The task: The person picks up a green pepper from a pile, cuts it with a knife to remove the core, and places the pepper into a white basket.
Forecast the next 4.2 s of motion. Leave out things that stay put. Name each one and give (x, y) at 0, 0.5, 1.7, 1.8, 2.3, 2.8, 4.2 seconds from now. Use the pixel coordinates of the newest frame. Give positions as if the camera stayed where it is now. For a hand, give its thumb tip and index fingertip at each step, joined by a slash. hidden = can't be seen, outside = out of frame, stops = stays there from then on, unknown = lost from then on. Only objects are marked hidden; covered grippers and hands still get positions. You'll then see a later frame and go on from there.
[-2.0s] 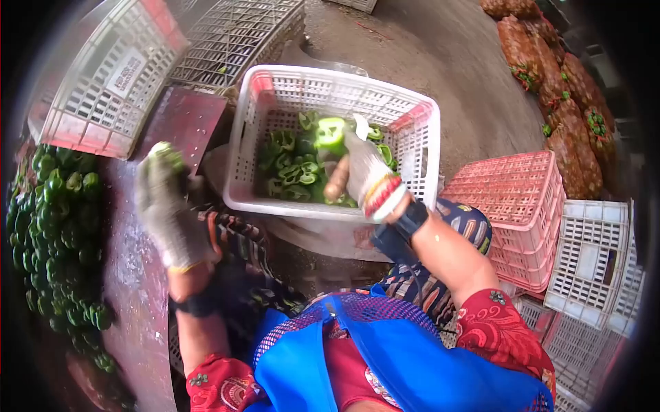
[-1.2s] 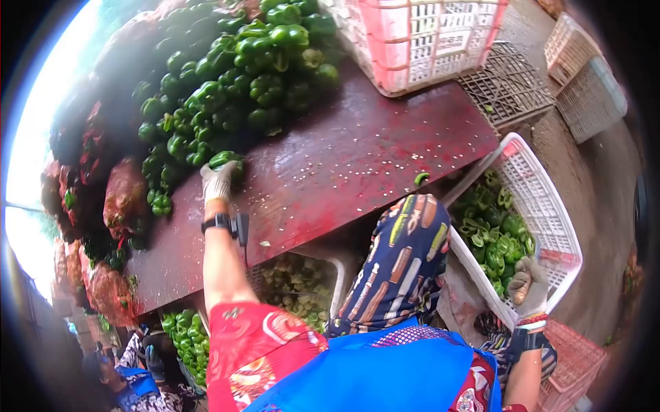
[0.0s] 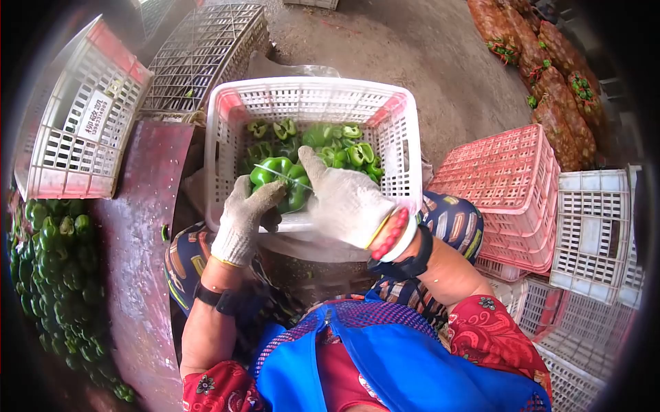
curved knife with wooden handle: (289, 179) (293, 179) (306, 160) (306, 165) (316, 156) (317, 163) (297, 186)
green bell pepper: (279, 183) (283, 183) (285, 169) (285, 173) (286, 168) (280, 175) hidden
left hand: (277, 182)/(273, 183) (281, 181)/(274, 187) (275, 170)/(284, 184) (273, 173)/(284, 197) (287, 182)/(277, 191) (208, 163)/(220, 163) (106, 275)/(104, 275)
right hand: (313, 199)/(311, 149) (313, 203)/(317, 153) (286, 194)/(305, 150) (283, 200)/(304, 155) (284, 184)/(303, 160) (301, 158)/(297, 173) (291, 185)/(288, 197)

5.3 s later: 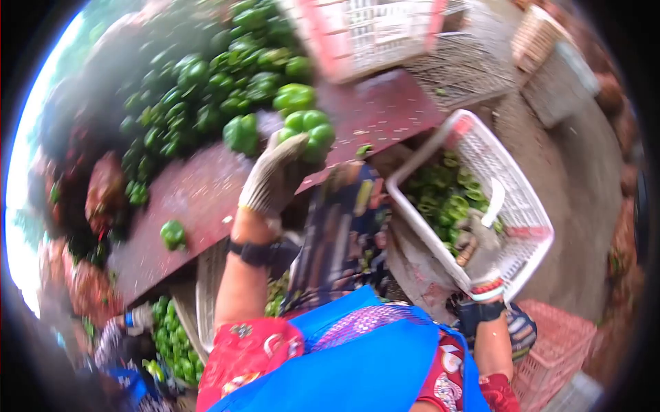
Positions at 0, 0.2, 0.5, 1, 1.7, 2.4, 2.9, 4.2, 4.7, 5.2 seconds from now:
curved knife with wooden handle: (485, 218) (482, 209) (462, 221) (455, 226) (498, 219) (514, 212) (487, 217) (491, 211) (501, 211) (494, 220)
green bell pepper: (307, 135) (418, 161) (456, 201) (451, 192) (470, 217) (460, 214) (466, 215) (471, 202) (476, 212) (472, 240)
left hand: (299, 138)/(309, 123) (420, 172)/(419, 149) (457, 213)/(448, 192) (458, 205)/(437, 176) (468, 230)/(471, 197) (467, 186)/(471, 194) (462, 229)/(466, 206) (462, 181)/(468, 175) (475, 215)/(474, 201) (470, 240)/(461, 230)
right hand: (478, 215)/(469, 213) (465, 223)/(473, 198) (459, 229)/(480, 201) (447, 236)/(477, 209) (485, 222)/(475, 205) (518, 205)/(495, 198) (478, 209)/(466, 202) (482, 213)/(473, 200) (479, 229)/(487, 203) (480, 250)/(475, 215)

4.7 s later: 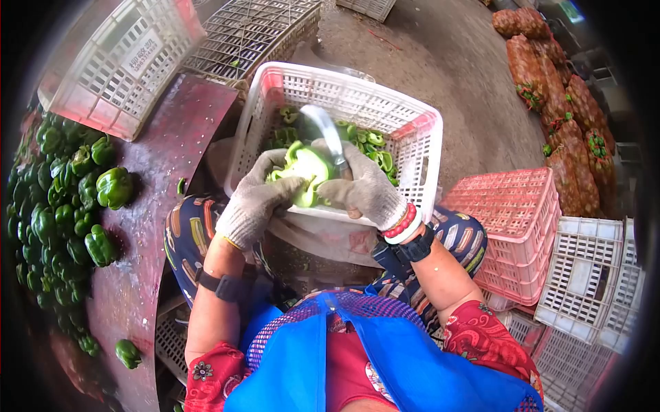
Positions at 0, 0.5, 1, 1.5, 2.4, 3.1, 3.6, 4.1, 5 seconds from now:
curved knife with wooden handle: (334, 149) (329, 167) (326, 165) (339, 162) (328, 203) (342, 148) (314, 167) (325, 156) (349, 134)
green bell pepper: (304, 173) (318, 205) (313, 187) (310, 166) hidden hidden hidden hidden hidden
green bell pepper: (128, 353) (128, 353) (128, 353) (128, 353) (111, 292) (309, 159) (300, 159) (312, 152) (319, 160)
left hand: (301, 179)/(298, 160) (315, 208)/(305, 199) (302, 201)/(293, 198) (168, 256)/(167, 258) (127, 288)/(114, 254) (312, 170)/(301, 148) (309, 177)/(277, 153) (328, 181)/(283, 137) (312, 184)/(298, 138)
right hand: (314, 191)/(315, 152) (327, 215)/(308, 175) (316, 181)/(300, 172) (337, 161)/(329, 170) (312, 177)/(306, 191) (326, 169)/(323, 140) (324, 187)/(333, 137) (309, 190)/(337, 144) (340, 156)/(316, 160)

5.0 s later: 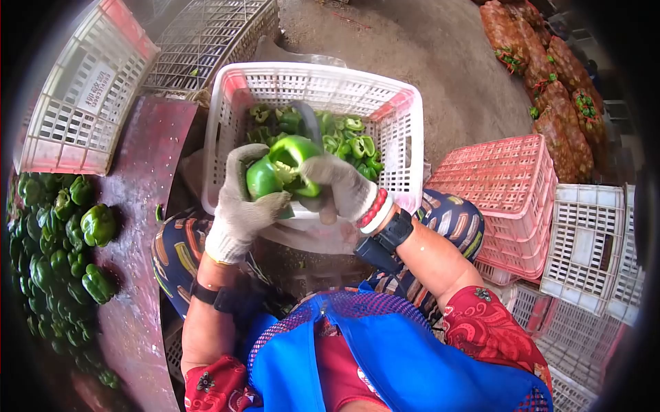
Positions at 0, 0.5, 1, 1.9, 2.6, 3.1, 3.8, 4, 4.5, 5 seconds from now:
curved knife with wooden handle: (313, 134) (330, 103) (321, 103) (313, 149) (299, 148) (330, 163) (295, 157) (301, 148) (308, 139) (317, 138)
green bell pepper: (283, 171) (216, 178) (216, 171) (290, 195) (277, 175) hidden hidden hidden hidden hidden
large light green bell pepper: (99, 225) (99, 225) (99, 225) (99, 225) (99, 225) (99, 225) (121, 177) (234, 140) (276, 144) (258, 133)
left hand: (283, 194)/(261, 147) (175, 167)/(222, 146) (190, 160)/(212, 146) (288, 201)/(274, 191) (274, 165)/(270, 175) (171, 346)/(158, 342) (91, 197)/(121, 161) (243, 180)/(235, 118) (287, 160)/(269, 129) (260, 123)/(245, 122)
right hand: (305, 162)/(284, 166) (328, 113)/(292, 119) (298, 105)/(298, 107) (302, 191)/(296, 162) (295, 155)/(279, 166) (315, 145)/(312, 154) (280, 173)/(270, 172) (297, 171)/(281, 159) (283, 185)/(303, 117) (280, 155)/(279, 146)

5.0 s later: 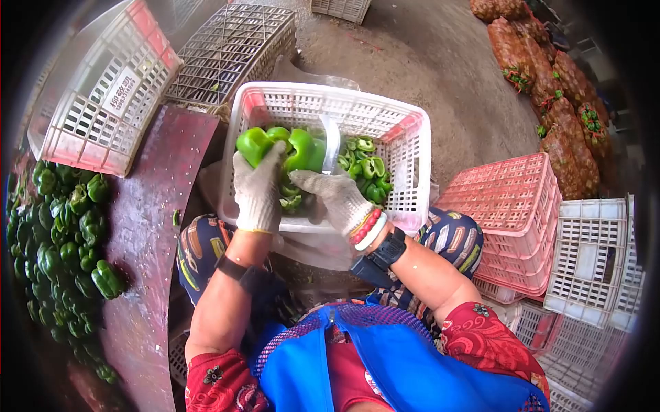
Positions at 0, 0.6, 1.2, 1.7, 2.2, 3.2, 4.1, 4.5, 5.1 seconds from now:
curved knife with wooden handle: (330, 157) (340, 141) (317, 166) (310, 208) (328, 157) (326, 185) (331, 170) (336, 194) (365, 181)
large light green bell pepper: (276, 149) (252, 148) (279, 152) (270, 157) (303, 163) (291, 170) hidden hidden hidden
green bell pepper: (108, 279) (108, 279) (108, 279) (108, 279) (108, 279) (108, 279) (102, 257) (300, 183) (244, 132)
left hand: (279, 141)/(265, 139) (243, 133)/(258, 128) (292, 159)/(274, 148) (280, 161)/(291, 165) (302, 164)/(307, 163) (295, 182)/(276, 169) (104, 249)/(90, 250) (302, 212)/(269, 144) (219, 129)/(241, 115)
right hand: (296, 171)/(295, 162) (317, 150)/(321, 166) (295, 180)/(302, 176) (288, 210)/(286, 190) (310, 162)/(317, 158) (318, 161)/(305, 187) (323, 165)/(311, 170) (309, 206)/(307, 155) (382, 141)/(361, 149)

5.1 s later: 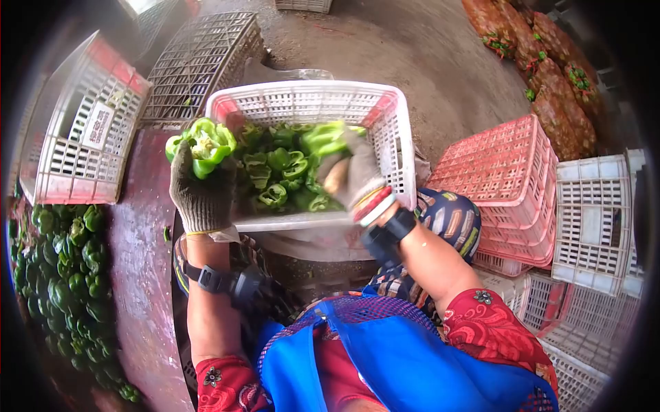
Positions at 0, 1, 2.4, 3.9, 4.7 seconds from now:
curved knife with wooden handle: (338, 170) (309, 156) (317, 194) (301, 153) (345, 179)
green bell pepper: (204, 145) (278, 162) (284, 187) (286, 182) (164, 234)
left hand: (182, 146)/(201, 129) (272, 159)/(270, 162) (279, 175)/(283, 172) (296, 198)/(296, 202) (148, 247)/(169, 231)
right hand: (348, 127)/(330, 139) (284, 172)/(304, 142) (299, 183)/(287, 200) (281, 169)/(284, 163) (328, 141)/(324, 150)

